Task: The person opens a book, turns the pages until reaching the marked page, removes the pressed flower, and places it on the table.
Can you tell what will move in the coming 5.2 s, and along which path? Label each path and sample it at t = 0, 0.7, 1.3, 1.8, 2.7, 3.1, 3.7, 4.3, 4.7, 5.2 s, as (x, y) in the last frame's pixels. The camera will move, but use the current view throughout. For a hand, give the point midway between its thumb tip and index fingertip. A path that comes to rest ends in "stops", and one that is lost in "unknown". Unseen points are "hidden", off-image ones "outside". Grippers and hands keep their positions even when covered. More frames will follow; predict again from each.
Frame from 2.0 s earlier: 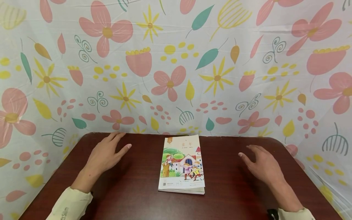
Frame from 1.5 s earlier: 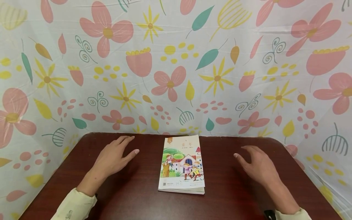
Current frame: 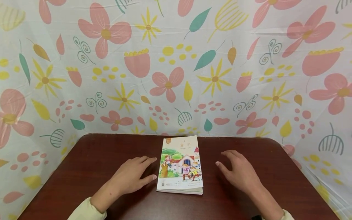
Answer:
illustrated paperback book: (180, 165) (180, 165) (180, 165) (183, 164) (180, 165) (180, 166) (173, 165) (166, 164) stops
left hand: (162, 168) (168, 177) (168, 179) (170, 181) (169, 167) (161, 151) (148, 140) (146, 145) (152, 155) (155, 165)
right hand: (225, 158) (211, 164) (205, 169) (206, 167) (186, 174) (178, 181) (169, 189) (177, 184) (184, 183) (188, 184)

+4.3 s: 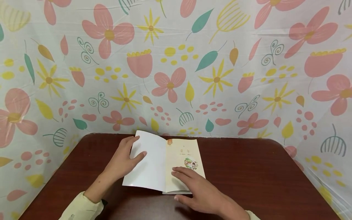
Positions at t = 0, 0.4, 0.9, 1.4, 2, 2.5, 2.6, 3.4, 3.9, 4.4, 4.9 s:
left hand: (148, 145) (154, 155) (156, 165) unknown
right hand: (178, 184) (186, 183) (189, 184) (194, 187) (207, 171) (193, 167) (190, 168) (175, 172) (169, 181) (176, 187) (182, 189)

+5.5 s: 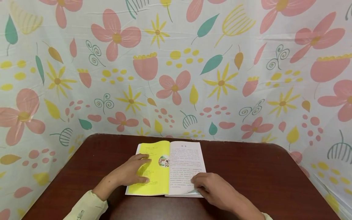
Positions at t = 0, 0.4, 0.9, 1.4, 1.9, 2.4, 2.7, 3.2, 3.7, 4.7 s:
left hand: (156, 171) (156, 171) (156, 155) (146, 144) (154, 159) (155, 168) (155, 168) (154, 169) (154, 170) (144, 144)
right hand: (201, 189) (207, 167) (183, 172) (175, 177) (173, 185) (180, 192) (185, 192) (202, 188) (199, 166) (168, 182)

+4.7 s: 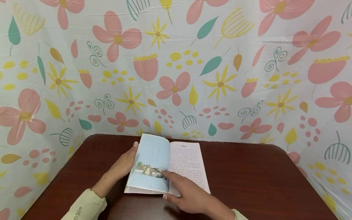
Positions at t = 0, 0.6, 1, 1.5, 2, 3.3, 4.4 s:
left hand: (144, 144) (154, 167) (154, 169) (155, 170) (155, 170) (144, 143) (157, 167)
right hand: (168, 182) (172, 186) (178, 192) (187, 195) (204, 179) (173, 181) (181, 191)

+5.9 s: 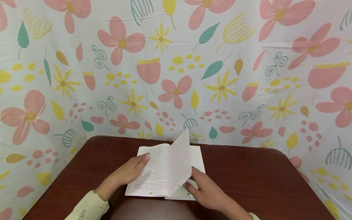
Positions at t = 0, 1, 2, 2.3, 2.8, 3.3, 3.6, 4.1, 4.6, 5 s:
left hand: (155, 155) (155, 157) (156, 173) (156, 173) (156, 173) (156, 173) (156, 173) (155, 154) (145, 147) (152, 155)
right hand: (185, 175) (168, 184) (179, 193) (182, 195) (199, 191) (205, 170) (196, 169) (176, 180) (168, 184) (171, 183)

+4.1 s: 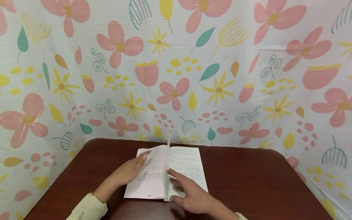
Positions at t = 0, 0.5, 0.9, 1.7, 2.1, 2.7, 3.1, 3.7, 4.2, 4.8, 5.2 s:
left hand: (153, 155) (144, 148) (151, 156) (154, 173) (154, 173) (154, 174) (156, 170) (150, 152) (145, 149) (154, 164) (155, 172)
right hand: (174, 181) (167, 185) (170, 185) (178, 193) (193, 195) (207, 176) (191, 178) (173, 178) (173, 186) (178, 194) (184, 195)

